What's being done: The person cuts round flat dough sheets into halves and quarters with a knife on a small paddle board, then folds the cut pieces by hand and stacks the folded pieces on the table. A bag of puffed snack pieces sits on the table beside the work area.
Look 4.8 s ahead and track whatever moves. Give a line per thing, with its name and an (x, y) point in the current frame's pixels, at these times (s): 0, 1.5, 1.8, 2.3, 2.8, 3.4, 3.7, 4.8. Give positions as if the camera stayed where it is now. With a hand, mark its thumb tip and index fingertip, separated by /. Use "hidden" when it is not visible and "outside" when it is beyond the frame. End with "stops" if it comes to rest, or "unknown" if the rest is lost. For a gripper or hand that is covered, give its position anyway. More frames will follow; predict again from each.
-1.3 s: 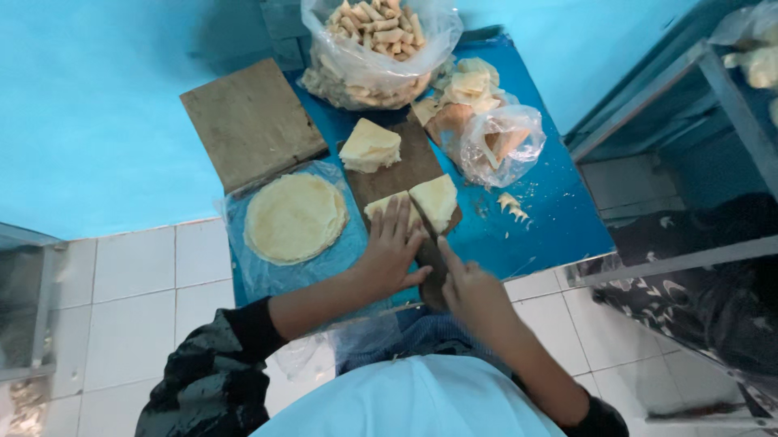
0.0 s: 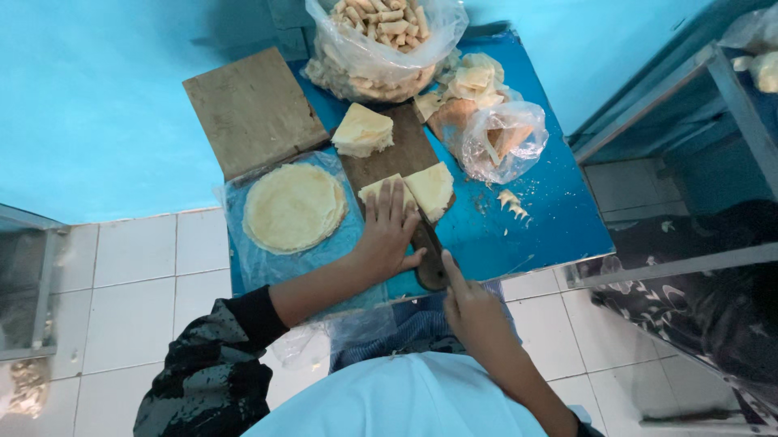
knife with wooden handle: (439, 246) (553, 189) (553, 189) (553, 189) (553, 189) (553, 189) (553, 189) (429, 224)
stack of quarter-cut dough sheets: (383, 197) (383, 197) (393, 203) (395, 218) (400, 237) (394, 199) stops
stack of quarter-cut dough sheets: (432, 189) (432, 189) (423, 201) (432, 214) (447, 241) (428, 188) stops
left hand: (423, 254)/(410, 205) (387, 195)/(378, 167) (396, 209)/(382, 180) (396, 225)/(404, 205) (400, 239)/(414, 226) (389, 200)/(391, 177) (385, 197)/(402, 169) (397, 198)/(390, 175)
right hand: (449, 295)/(448, 251) (439, 199)/(428, 160) (427, 208)/(423, 181) (435, 225)/(414, 195) (456, 242)/(438, 225) (438, 181)/(431, 142) (538, 230)/(574, 200) (445, 261)/(442, 227)

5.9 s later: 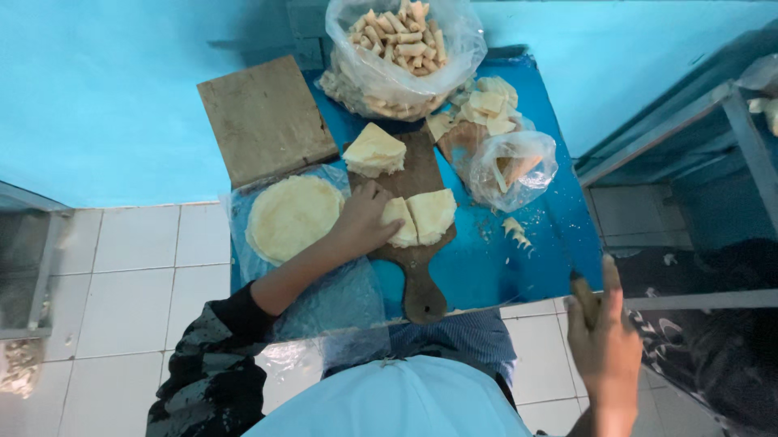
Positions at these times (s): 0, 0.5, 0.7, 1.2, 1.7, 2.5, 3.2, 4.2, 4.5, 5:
knife with wooden handle: (574, 269) (566, 228) (555, 233) stops
stack of quarter-cut dough sheets: (399, 222) (383, 223) (372, 215) (370, 210) (371, 210) (372, 199) (371, 201) (385, 183) (368, 159) (353, 207)
stack of quarter-cut dough sheets: (433, 214) (433, 214) (433, 214) (424, 218) (384, 212) (374, 188) (372, 192) (385, 174) (368, 149) (355, 198)
left hand: (399, 224)/(389, 198) (386, 220)/(386, 203) (372, 206)/(369, 199) (364, 200)/(369, 189) (371, 191)/(382, 191) (366, 177)/(359, 162) (299, 211)/(281, 180) (289, 219)/(292, 193) (281, 213)/(282, 192) (311, 216)/(302, 184)
right hand: (574, 303)/(612, 269) (562, 265)/(582, 228) (526, 240)/(536, 205) (433, 229)/(416, 197) (394, 210)/(375, 180) (378, 187)/(381, 147) (377, 203)/(385, 158) (393, 179)/(401, 128) (373, 149)/(387, 105) (365, 198)/(363, 155)

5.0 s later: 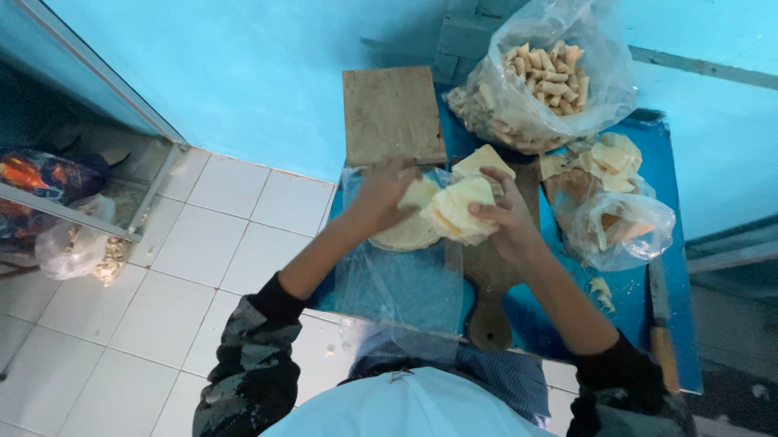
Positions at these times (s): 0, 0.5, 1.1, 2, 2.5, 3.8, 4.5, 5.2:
stack of quarter-cut dough sheets: (459, 216) (436, 270) (435, 285) (502, 234) (502, 234) (502, 234) (502, 234) (492, 238)
stack of quarter-cut dough sheets: (463, 208) (437, 264) (436, 279) (502, 227) (502, 227) (502, 227) (502, 227) (493, 232)
stack of round dough sheets: (405, 216) (400, 200) (397, 204) (401, 208) (398, 203) (400, 198) (345, 148) (336, 212)
clear plastic sheet: (399, 267) (394, 264) (391, 270) (391, 270) (388, 267) (392, 261) (392, 259) (382, 262)
left hand: (413, 212)/(415, 180) (415, 228)/(411, 218) (423, 236)/(410, 223) (399, 184)/(391, 188) (395, 183)/(391, 188) (393, 200)/(383, 205) (310, 135)/(318, 136) (288, 199)/(305, 187)
right hand: (476, 211)/(481, 171) (439, 272)/(439, 223) (441, 287)/(423, 240) (446, 246)/(433, 225) (415, 237)/(401, 226) (433, 252)/(417, 232) (433, 264)/(413, 244) (492, 232)/(506, 196)

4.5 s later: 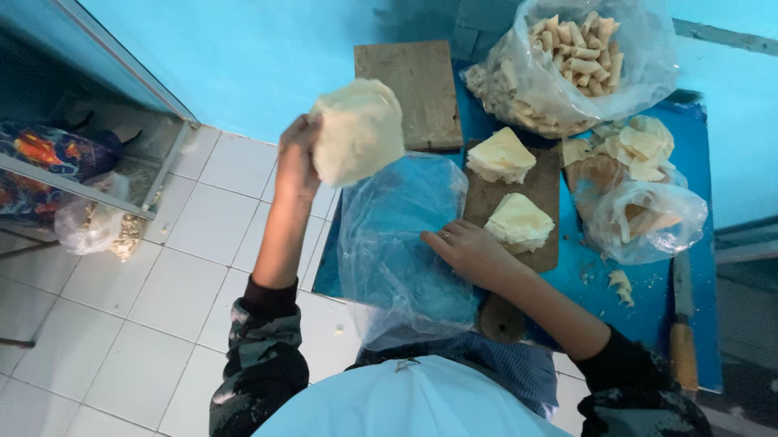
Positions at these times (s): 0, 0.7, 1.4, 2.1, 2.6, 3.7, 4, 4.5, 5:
stack of quarter-cut dough sheets: (518, 228) (510, 230) (435, 192) (393, 175) stops
stack of quarter-cut dough sheets: (518, 220) (511, 223) (435, 184) (393, 168) stops
stack of round dough sheets: (356, 131) (347, 200) (278, 213) (284, 228) (350, 212) (453, 180) (420, 241) (426, 265) (426, 265)
thin round dough sheet: hidden hidden hidden hidden hidden (541, 240) (548, 240) (558, 229) (520, 258)
left hand: (320, 117)/(329, 118) (296, 186)/(314, 173) (228, 217)/(238, 203) (232, 232)/(244, 217) (309, 207)/(319, 195) (441, 169)/(434, 169) (475, 244)/(469, 222) (542, 243)/(534, 234) (534, 240)/(525, 240)
right hand: (445, 254)/(425, 233) (509, 222)/(525, 184) (433, 195)/(438, 140) (387, 172)/(395, 127) (417, 155)/(432, 119) (592, 232)/(601, 206) (606, 249)/(619, 208) (581, 253)/(619, 208) (554, 275)/(580, 212)

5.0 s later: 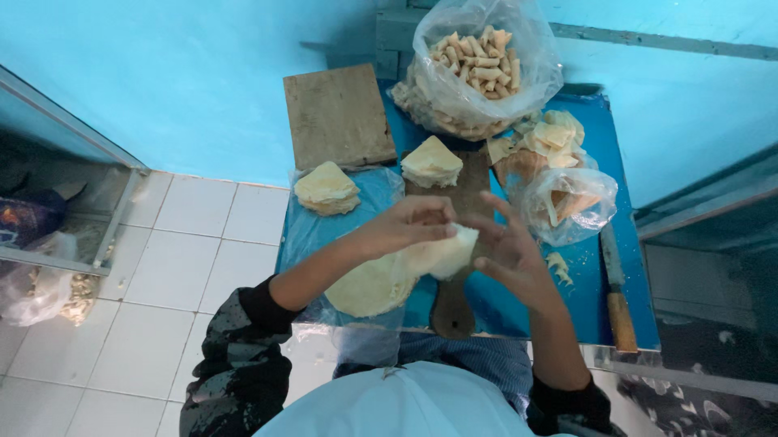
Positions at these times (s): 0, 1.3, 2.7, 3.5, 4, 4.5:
thin round dough sheet: (442, 251) (455, 218) (488, 236) (470, 259) (455, 215) (451, 223)
thin round dough sheet: hidden hidden (405, 242) (373, 270) stops
left hand: (451, 232)/(446, 234) (441, 234)/(440, 216) (367, 243)/(360, 239) (454, 249)/(447, 237) (423, 243)/(424, 241) (415, 262)/(408, 243)
right hand: (477, 262)/(490, 201) (469, 225)/(470, 200) (539, 224)/(554, 199) (500, 259)/(504, 207) (480, 253)/(478, 233) (493, 268)/(480, 252)

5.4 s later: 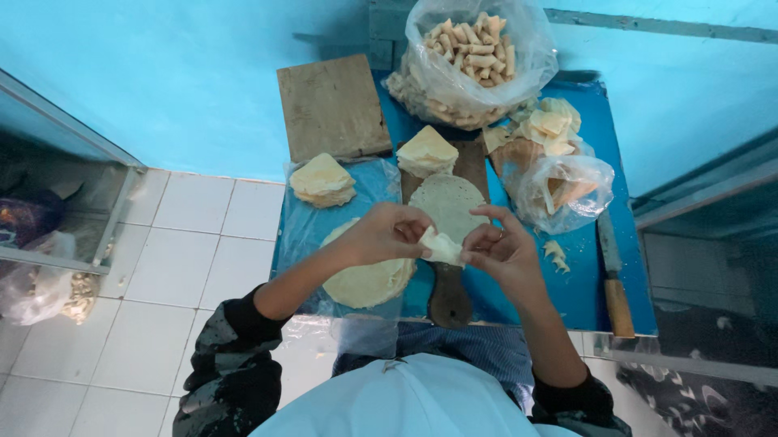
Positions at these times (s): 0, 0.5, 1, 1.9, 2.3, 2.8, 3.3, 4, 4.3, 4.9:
thin round dough sheet: (445, 240) (462, 248) (461, 192) (447, 211) (448, 211) (455, 196) (454, 186) (449, 209) stops
left hand: (428, 254)/(432, 235) (436, 220)/(443, 216) (441, 181)/(445, 153) (416, 235)/(436, 230) (422, 235)/(434, 226) (429, 204)/(429, 197) (428, 159)/(424, 154) (410, 228)/(410, 223) (412, 234)/(413, 225) (391, 262)/(385, 256)
right hand: (464, 256)/(474, 213) (495, 235)/(510, 201) (496, 197)/(520, 153) (465, 243)/(465, 211) (475, 249)/(466, 226) (492, 213)/(493, 192) (512, 175)/(520, 147) (486, 242)/(483, 225) (490, 256)/(472, 237) (420, 270)/(405, 252)

